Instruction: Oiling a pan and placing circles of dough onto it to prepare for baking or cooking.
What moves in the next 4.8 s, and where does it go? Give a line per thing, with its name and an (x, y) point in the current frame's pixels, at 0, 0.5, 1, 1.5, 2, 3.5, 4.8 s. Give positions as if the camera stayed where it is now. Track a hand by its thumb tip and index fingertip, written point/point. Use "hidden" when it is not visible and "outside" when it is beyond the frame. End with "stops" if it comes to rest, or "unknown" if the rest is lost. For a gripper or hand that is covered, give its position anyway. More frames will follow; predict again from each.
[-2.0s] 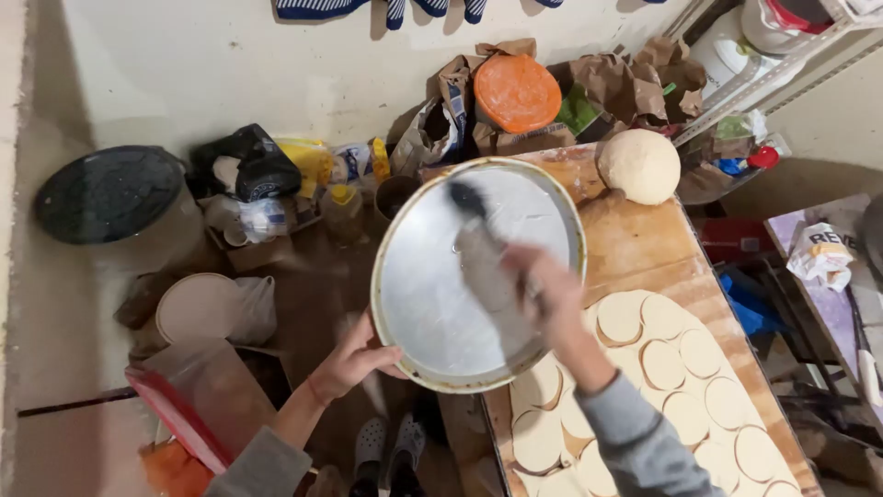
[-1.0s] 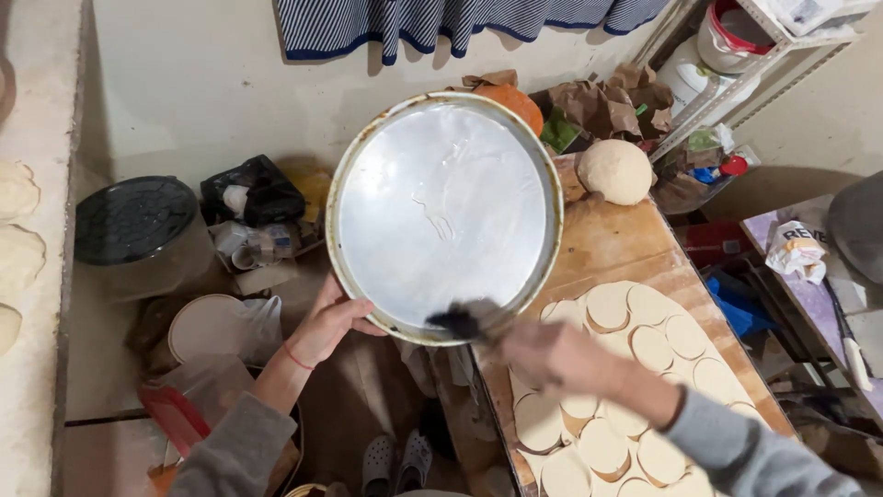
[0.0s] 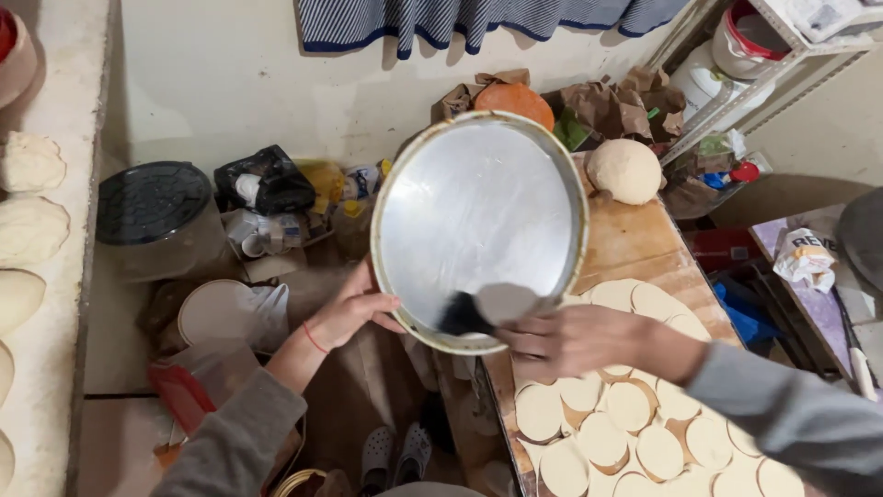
round metal pan: (479, 232) (435, 183) (438, 183) (456, 198) (480, 216) (372, 210) (357, 348)
black pastry brush: (480, 322) (486, 289) (459, 293) (446, 301) (487, 284) (536, 171) (482, 177)
dough circle: (550, 313) (550, 313) (550, 313) (550, 313) (550, 313) (550, 313) (499, 331)
left hand: (395, 299)/(395, 243) (391, 292)/(377, 245) (387, 287)/(380, 249) (397, 297)/(396, 259) (403, 298)/(400, 246) (341, 297)/(325, 263) (279, 430)/(283, 396)
right hand: (542, 344)/(529, 350) (506, 299)/(509, 301) (498, 330)/(484, 313) (494, 331)/(476, 316) (512, 309)/(483, 301) (525, 201)/(529, 189) (508, 325)/(518, 321)

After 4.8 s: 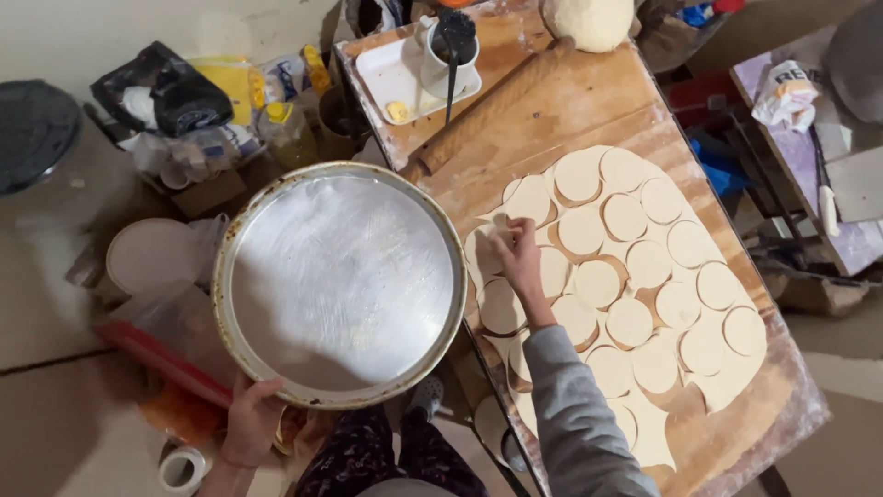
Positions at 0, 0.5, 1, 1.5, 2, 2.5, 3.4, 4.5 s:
round metal pan: (339, 284) (382, 289) (431, 295) (359, 291) (388, 288) (442, 289) (478, 274) (383, 255)
dough circle: (490, 250) (505, 280) (443, 312) (377, 305) (405, 303) (455, 304) (491, 294) (405, 274)
dough circle: (597, 283) (597, 283) (597, 283) (597, 283) (606, 291) (651, 299) (630, 419) (459, 318)
left hand: (274, 380)/(271, 345) (321, 380)/(316, 352) (355, 380)/(362, 336) (297, 385)/(290, 348) (320, 376)/(312, 335) (363, 362)/(367, 320) (393, 348)/(399, 310) (318, 349)/(312, 310)
right hand: (499, 236)/(509, 229) (503, 261)/(494, 247) (545, 290)/(526, 262) (601, 260)/(601, 254) (610, 278)/(618, 277) (623, 271)/(629, 253) (574, 336)/(576, 318) (585, 270)/(590, 266)

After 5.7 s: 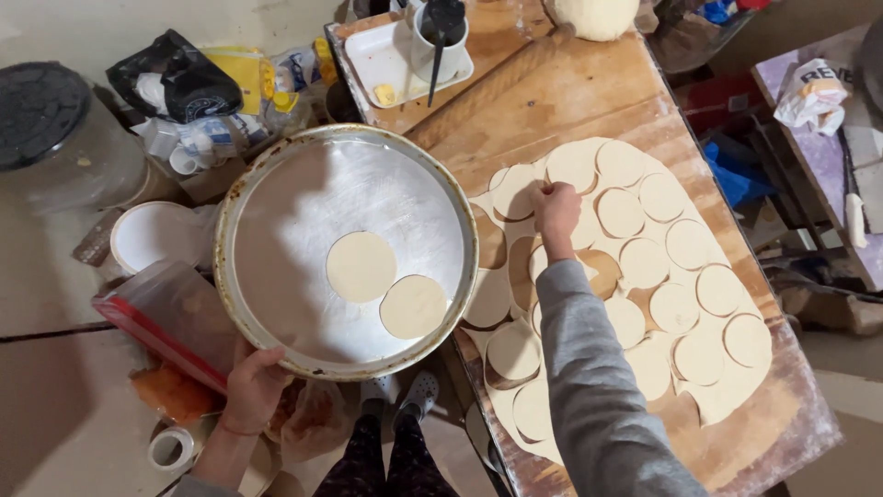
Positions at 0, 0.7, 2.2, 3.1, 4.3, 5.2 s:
round metal pan: (346, 253) (390, 275) (473, 298) (325, 245) (347, 254) (394, 256)
dough circle: (360, 266) (402, 289) (478, 317) (343, 264) (362, 269) (406, 272)
dough circle: (413, 306) (444, 336) (504, 385) (396, 309) (412, 309) (447, 316)
dough circle: (571, 167) (576, 293) (550, 329) (413, 244) (426, 250) (466, 261)
dough trimmings: (545, 182) (564, 214) hidden (545, 260) (559, 256) (561, 269)
left hand: (275, 351)/(271, 309) (314, 357)/(313, 312) (369, 357)/(386, 314) (249, 347)/(260, 312) (278, 347)/(276, 307) (326, 337)/(329, 293)
right hand: (536, 186)/(543, 192) (586, 284)/(580, 277) (622, 342)/(614, 323) (513, 291)/(515, 282) (585, 244)/(590, 244) (576, 308)/(575, 296)

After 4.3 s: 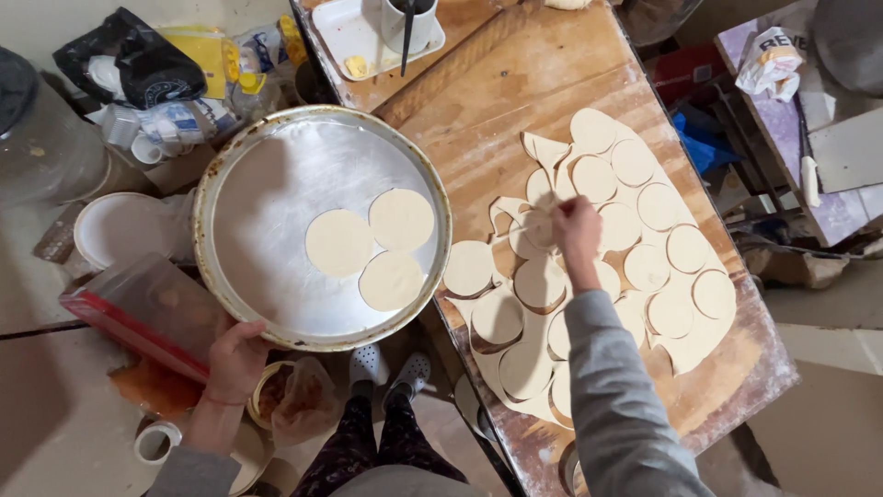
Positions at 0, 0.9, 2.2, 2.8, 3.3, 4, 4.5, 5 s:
round metal pan: (322, 228) (369, 227) (432, 265) (356, 226) (359, 232) (452, 248) (488, 256) (539, 293)
dough circle: (338, 243) (383, 243) (437, 278) (371, 244) (375, 251) (460, 269) (493, 277) (542, 311)
dough circle: (392, 280) (427, 284) (468, 335) (415, 290) (420, 296) (491, 323) (519, 333) (558, 372)
dough circle: (402, 220) (442, 227) (502, 280) (439, 230) (440, 236) (524, 271) (556, 283) (599, 330)
dough circle: (469, 268) (469, 268) (481, 218) (400, 168) (399, 178) (496, 205) (530, 216) (586, 262)
dough circle: (626, 334) (626, 334) (626, 334) (626, 334) (626, 334) (626, 334) (627, 351) (703, 362)
left hand: (257, 324)/(253, 285) (305, 310)/(306, 268) (337, 326)/(348, 282) (295, 322)/(296, 295) (285, 322)/(286, 273) (365, 314)/(378, 276) (397, 315)/(408, 277) (453, 332)/(459, 290)
right hand: (559, 207)/(564, 207) (553, 269)/(551, 258) (501, 208)/(498, 196) (532, 300)/(535, 294) (562, 369)/(566, 364) (639, 355)/(641, 355) (639, 336)/(647, 341) (694, 355)/(693, 332)

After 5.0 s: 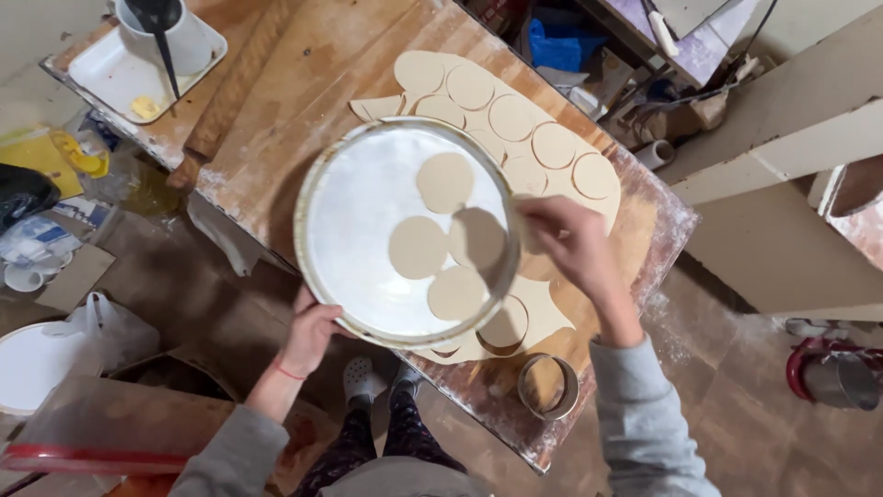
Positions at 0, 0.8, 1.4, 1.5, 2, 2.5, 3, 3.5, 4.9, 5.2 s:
round metal pan: (407, 232) (434, 268) (378, 235) (378, 236) (381, 237) (371, 239) (361, 232) (347, 238) (470, 270) (358, 251)
dough circle: (418, 247) (439, 281) (388, 249) (389, 249) (390, 249) (382, 251) (372, 245) (359, 251) (469, 283) (367, 263)
dough circle: (457, 294) (468, 337) (431, 295) (432, 296) (433, 297) (425, 297) (419, 290) (409, 292) (497, 343) (415, 309)
dough circle: (476, 239) (503, 283) (451, 237) (452, 236) (453, 238) (443, 239) (436, 228) (422, 230) (526, 298) (433, 243)
dough circle: (446, 182) (416, 201) (348, 177) (348, 176) (350, 178) (339, 180) (327, 175) (309, 181) hidden (317, 190)
dough circle: (531, 225) (481, 218) (417, 179) (418, 179) (420, 181) (408, 181) (396, 174) (380, 177) (517, 214) (391, 186)
dough circle: (524, 177) (524, 177) (524, 177) (524, 177) (524, 177) (524, 177) (524, 177) (516, 179) (387, 256) (283, 258)
left hand: (336, 307)/(333, 265) (340, 329)/(347, 281) (297, 314)/(304, 272) (298, 314)/(301, 272) (300, 314)/(306, 275) (290, 321)/(295, 283) (284, 318)/(284, 281) (272, 329)/(269, 287) (369, 327)/(375, 272) (278, 339)/(285, 295)
right hand: (534, 222)/(526, 202) (543, 160)/(537, 138) (582, 210)/(590, 215) (583, 209)/(590, 215) (576, 209)/(587, 212) (620, 231)/(625, 226) (544, 186)/(549, 189) (544, 172)/(537, 176) (398, 231)/(379, 207) (521, 139)/(523, 128)

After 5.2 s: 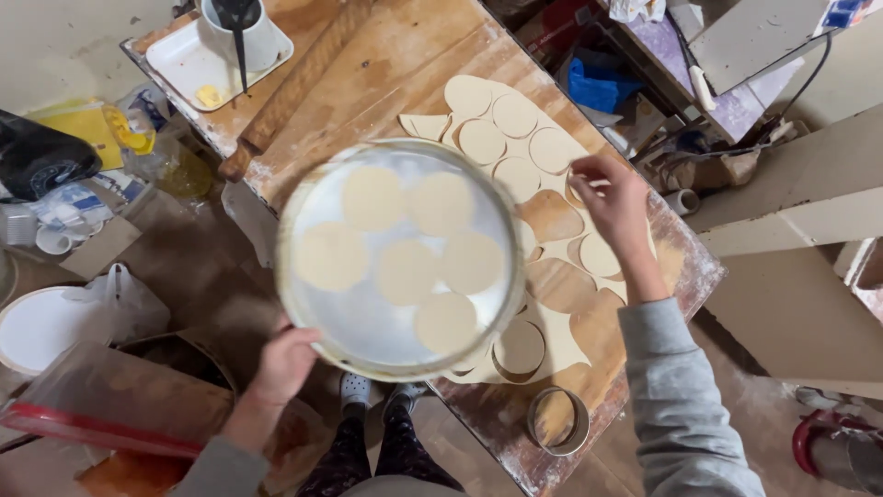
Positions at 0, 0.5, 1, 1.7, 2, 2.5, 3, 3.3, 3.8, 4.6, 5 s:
round metal pan: (400, 260) (309, 231) (351, 231) (456, 224) (450, 230) (448, 233) (457, 233) (457, 235) (426, 225) (242, 291) (158, 342)
dough circle: (407, 272) (326, 244) (364, 243) (462, 237) (456, 245) (454, 248) (454, 249) (455, 246) (428, 229) (243, 290) (158, 338)
dough circle: (446, 323) (382, 280) (414, 286) (512, 278) (504, 285) (495, 299) (502, 302) (500, 305) (475, 293) (325, 333) (253, 373)
dough circle: (472, 262) (388, 217) (427, 225) (520, 225) (518, 233) (528, 232) (538, 231) (538, 233) (505, 218) (310, 259) (226, 300)
dough circle: (373, 197) (267, 181) (316, 178) (420, 169) (414, 171) (414, 172) (423, 171) (422, 172) (380, 161) (145, 241) (42, 304)
dough circle: (441, 203) (338, 168) (385, 172) (483, 170) (482, 173) (480, 175) (492, 173) (490, 176) (451, 160) (227, 211) (126, 264)
dough circle: (331, 255) (243, 251) (284, 241) (390, 227) (382, 232) (380, 234) (386, 232) (385, 234) (350, 230) (157, 322) (75, 383)
dough circle: (516, 246) (516, 246) (516, 249) (426, 285) (423, 300) (423, 301) (427, 303) (426, 305) (403, 298) (261, 362) (196, 409)
left hand: (314, 332)/(326, 291) (245, 328)/(237, 288) (276, 316)/(278, 277) (385, 302)/(387, 266) (375, 310)/(377, 269) (369, 313)/(372, 272) (372, 314)/(374, 273) (373, 315)/(374, 272) (344, 317)/(343, 270) (178, 419)/(166, 361) (104, 483)/(85, 425)
right hand: (573, 177)/(576, 167) (532, 220)/(538, 214) (509, 242)/(512, 221) (448, 285)/(445, 270) (451, 303)/(456, 288) (470, 223)/(479, 219) (451, 238)/(446, 213) (450, 234)/(442, 220) (433, 247)/(418, 226) (240, 207)/(211, 198) (173, 257)/(144, 263)

